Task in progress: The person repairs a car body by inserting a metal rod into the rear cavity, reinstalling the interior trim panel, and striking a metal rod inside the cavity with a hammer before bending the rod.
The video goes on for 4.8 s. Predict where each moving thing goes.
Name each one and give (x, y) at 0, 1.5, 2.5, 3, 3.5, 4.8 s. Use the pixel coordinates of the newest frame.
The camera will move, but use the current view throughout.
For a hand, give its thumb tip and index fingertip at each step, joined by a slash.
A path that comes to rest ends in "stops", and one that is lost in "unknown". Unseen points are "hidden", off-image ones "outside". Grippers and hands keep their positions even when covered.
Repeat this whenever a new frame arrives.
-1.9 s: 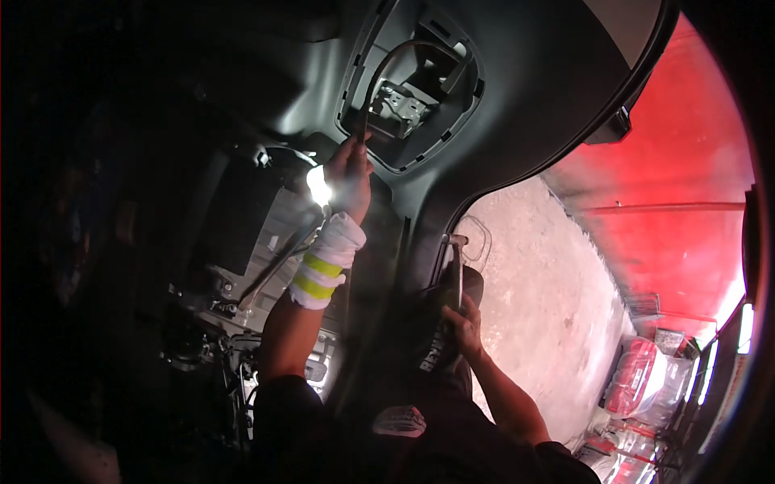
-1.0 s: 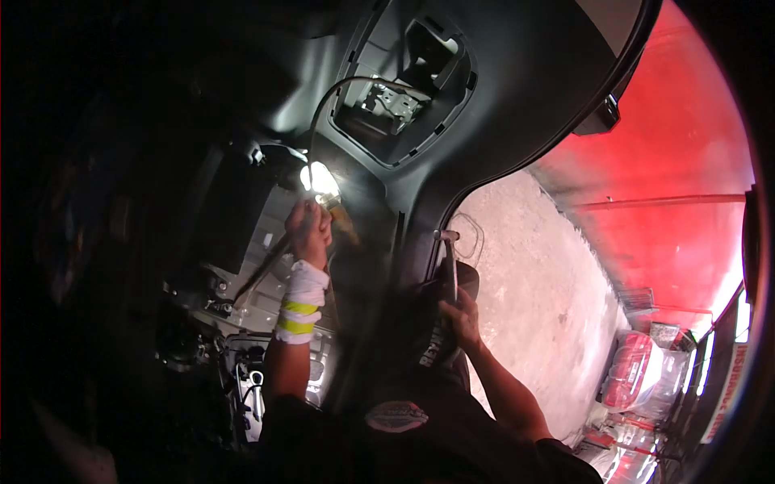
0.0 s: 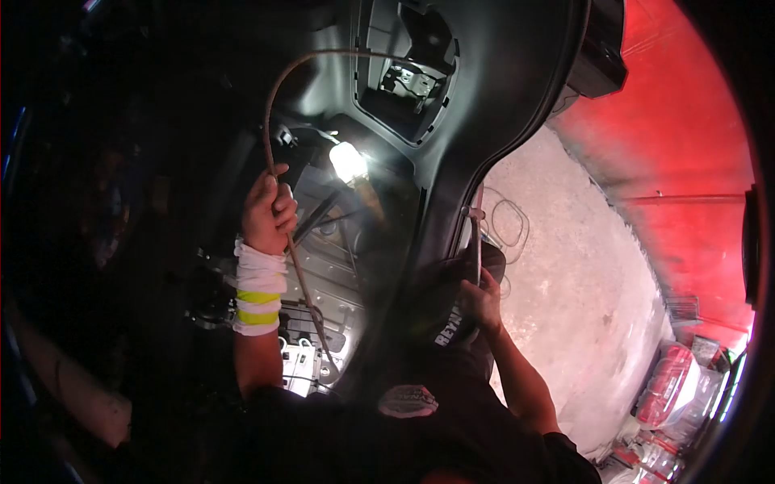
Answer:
curved rusty metal rod: (270, 167) (389, 184) (368, 123) (374, 130) (369, 121) (364, 129)
metal-handled hammer: (476, 252) (462, 309) (395, 267) (442, 278) (462, 277) (461, 256)
left hand: (270, 178)/(286, 169) (379, 139)/(379, 144) (370, 123)/(378, 123) (373, 129)/(384, 132) (367, 119)/(375, 122) (363, 126)/(372, 126)
right hand: (466, 282)/(467, 269) (454, 355)/(452, 326) (381, 316)/(388, 292) (434, 319)/(439, 293) (456, 312)/(456, 290) (467, 292)/(467, 267)

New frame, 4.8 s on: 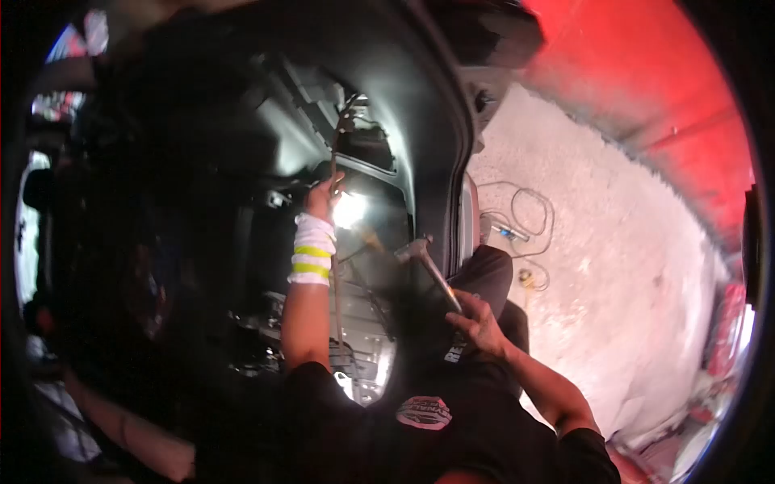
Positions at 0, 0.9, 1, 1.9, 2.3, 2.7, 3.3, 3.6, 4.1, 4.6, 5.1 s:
curved rusty metal rod: (333, 179) (335, 194) (337, 201) (341, 201) (341, 198) (342, 194) (343, 192) (346, 192) (350, 189) (354, 192) (346, 195)
metal-handled hammer: (441, 281) (282, 137) (279, 132) (262, 145) (270, 152) (306, 160) (262, 173) (283, 164) (276, 166) (324, 150) (303, 168)
left hand: (330, 178)/(340, 174) (333, 198)/(346, 193) (336, 203)/(350, 196) (340, 203)/(352, 198) (339, 200)/(350, 199) (339, 199)/(350, 201) (343, 200)/(355, 194) (348, 198)/(358, 196) (351, 197)/(361, 192) (353, 195)/(362, 190) (348, 201)/(358, 197)
right hand: (453, 315)/(450, 290) (323, 119)/(304, 117) (313, 113)/(295, 114) (275, 126)/(273, 125) (281, 131)/(272, 138) (308, 151)/(308, 147) (276, 164)/(282, 160) (293, 158)/(301, 153) (290, 159)/(291, 156) (341, 146)/(338, 145) (317, 163)/(323, 161)

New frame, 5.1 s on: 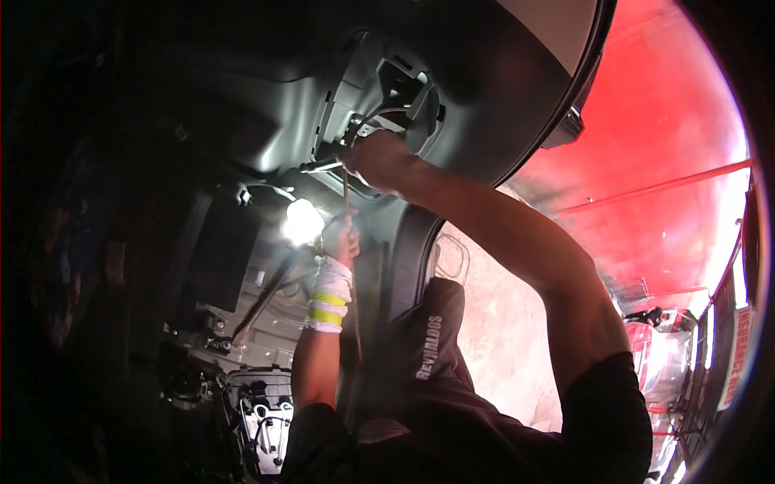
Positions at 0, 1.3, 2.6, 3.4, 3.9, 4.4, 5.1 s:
curved rusty metal rod: (345, 208) (356, 206) (347, 188) hidden hidden hidden (320, 187)
metal-handled hammer: (332, 165) (360, 138) (452, 308) (452, 304) (455, 298) (453, 299) (446, 299)
left hand: (348, 214)/(355, 212) (350, 213)/(350, 217) (348, 190)/(352, 202) (338, 185)/(331, 187) (331, 166)/(334, 175) (342, 172)/(345, 185) (328, 189)/(327, 199)
right hand: (355, 165)/(355, 165) (378, 143)/(376, 131) (465, 340)/(461, 330) (465, 332)/(454, 324) (468, 326)/(456, 320) (465, 325)/(454, 320) (457, 325)/(448, 324)

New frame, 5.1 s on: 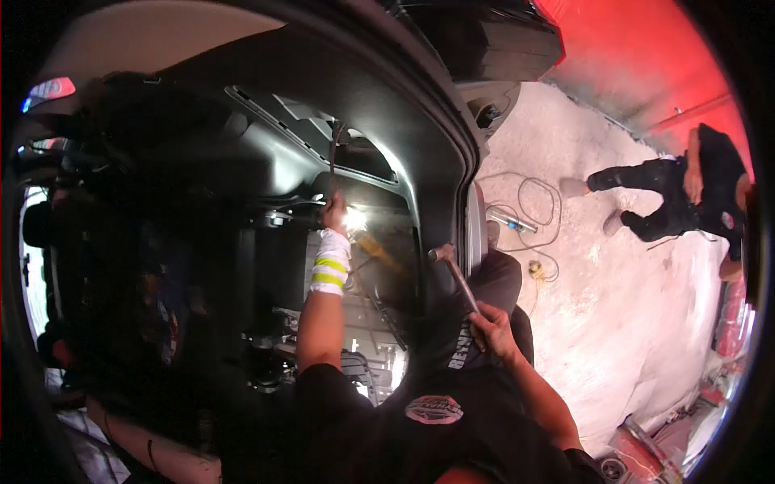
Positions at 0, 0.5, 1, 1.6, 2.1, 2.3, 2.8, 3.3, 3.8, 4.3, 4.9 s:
curved rusty metal rod: (332, 191) (348, 245) (333, 259) (320, 230) (316, 296) (313, 298) (295, 317) (320, 341) (333, 331) (411, 319) (608, 311)
metal-handled hammer: (464, 286) (466, 285) (473, 293) (445, 313) (443, 341) (474, 333) (480, 303) (363, 289) (391, 296) hidden hidden
left hand: (339, 190)/(342, 199) (333, 197)/(341, 210) (322, 200)/(328, 206) (313, 219)/(321, 231) (314, 289)/(326, 299) (315, 300)/(334, 305) (321, 323)/(332, 320) (356, 356)/(364, 348) (371, 345)/(376, 337) (440, 338)/(446, 325) (503, 276)/(505, 251)
right hand: (474, 315)/(468, 313) (478, 318)/(469, 313) (475, 323)/(471, 320) (459, 357)/(455, 340) (459, 382)/(461, 362) (485, 374)/(491, 351) (492, 339)/(498, 316) (391, 293)/(384, 285) (410, 298)/(402, 293) (469, 355)/(477, 349) (587, 401)/(577, 408)

